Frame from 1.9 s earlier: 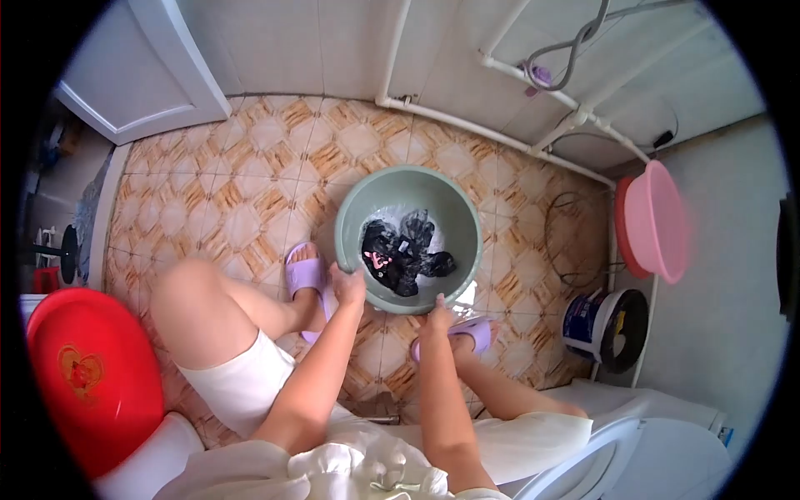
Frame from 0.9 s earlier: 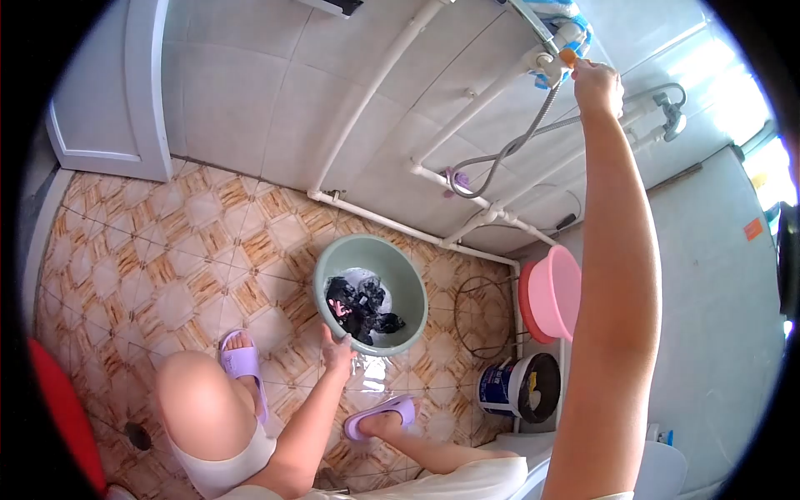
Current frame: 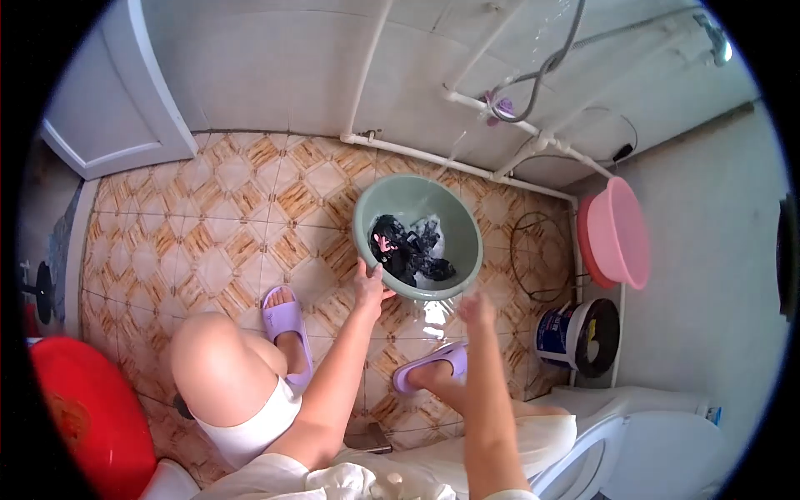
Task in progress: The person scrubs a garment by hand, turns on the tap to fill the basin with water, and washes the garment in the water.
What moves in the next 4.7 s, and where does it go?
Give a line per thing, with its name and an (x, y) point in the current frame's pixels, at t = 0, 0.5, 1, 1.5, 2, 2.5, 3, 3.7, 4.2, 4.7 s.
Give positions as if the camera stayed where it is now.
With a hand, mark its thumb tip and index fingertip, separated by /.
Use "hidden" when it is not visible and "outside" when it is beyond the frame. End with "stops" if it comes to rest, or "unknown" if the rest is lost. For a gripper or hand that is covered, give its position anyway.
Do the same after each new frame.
left hand: (380, 267)/(365, 255) (393, 284)/(395, 282) (394, 289)/(399, 284) (391, 290)/(398, 286) (391, 290)/(398, 288) stops
right hand: (478, 289)/(471, 293) (441, 290)/(433, 286) (434, 288)/(427, 285) (432, 290)/(425, 286) (430, 290)/(423, 287) (428, 289)/(424, 289) (429, 290)/(427, 289) outside outside (479, 194)/(482, 188)

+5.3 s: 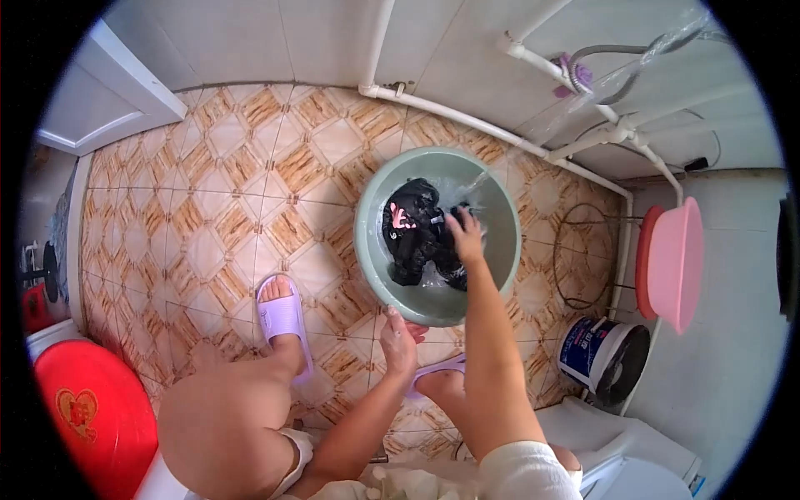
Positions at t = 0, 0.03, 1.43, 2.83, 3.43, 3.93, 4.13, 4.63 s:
black garment: (422, 234) (423, 234) (417, 260) (411, 259) (417, 265) stops
left hand: (390, 308)/(410, 315) (391, 308)/(412, 316) (399, 309)/(413, 314) (399, 308)/(409, 311) (410, 309)/(418, 312) (428, 320)/(430, 317) (427, 318)/(428, 320) (433, 321)/(431, 312)
right hand: (445, 224)/(463, 210) (437, 225)/(458, 211) (389, 257)/(392, 243) (441, 224)/(449, 231) (486, 314)/(478, 289) (493, 334)/(487, 303) (494, 330)/(487, 301) (612, 246)/(620, 204)

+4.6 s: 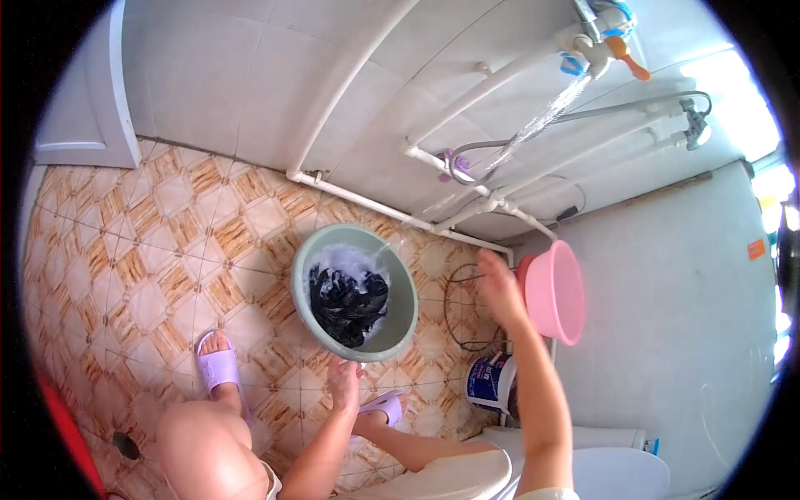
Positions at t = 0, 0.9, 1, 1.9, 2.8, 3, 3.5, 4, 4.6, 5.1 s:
green plastic basin: (355, 292) (352, 294) (353, 295) (350, 295) (329, 319) stops
black garment: (348, 305) (348, 305) (348, 305) (348, 305) (348, 305) (348, 305) (330, 329) (333, 322) (357, 316) (357, 311)
left hand: (355, 357)/(351, 351) (350, 361)/(343, 354) (350, 361)/(344, 355) (349, 362)/(343, 354) (270, 354)/(268, 354) (326, 314)/(321, 300) (313, 329)/(300, 317) (296, 314)/(286, 312) (321, 316)/(327, 316) (353, 316)/(339, 316)
right hand: (480, 282)/(482, 254) (663, 103)/(657, 80) (665, 102)/(658, 81) (670, 93)/(657, 72) (352, 314)/(366, 301) (346, 312)/(359, 298) (328, 324)/(336, 310) (321, 319)/(337, 315) (347, 310)/(346, 305) (353, 322)/(355, 320)

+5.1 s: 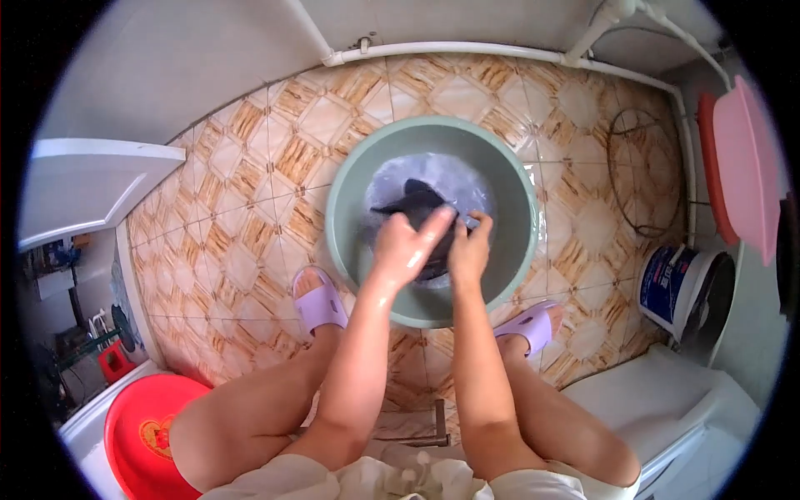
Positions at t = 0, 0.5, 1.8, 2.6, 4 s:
black garment: (422, 227) (434, 243) (415, 227) (387, 220) (421, 210)
left hand: (446, 222)/(432, 221) (429, 275)/(404, 234) (373, 214)/(366, 213) (356, 216)/(390, 214) (363, 214)/(352, 207)
right hand: (464, 222)/(469, 217) (412, 217)/(424, 199) (460, 201)/(482, 177) (387, 225)/(399, 214) (395, 214)/(408, 180)

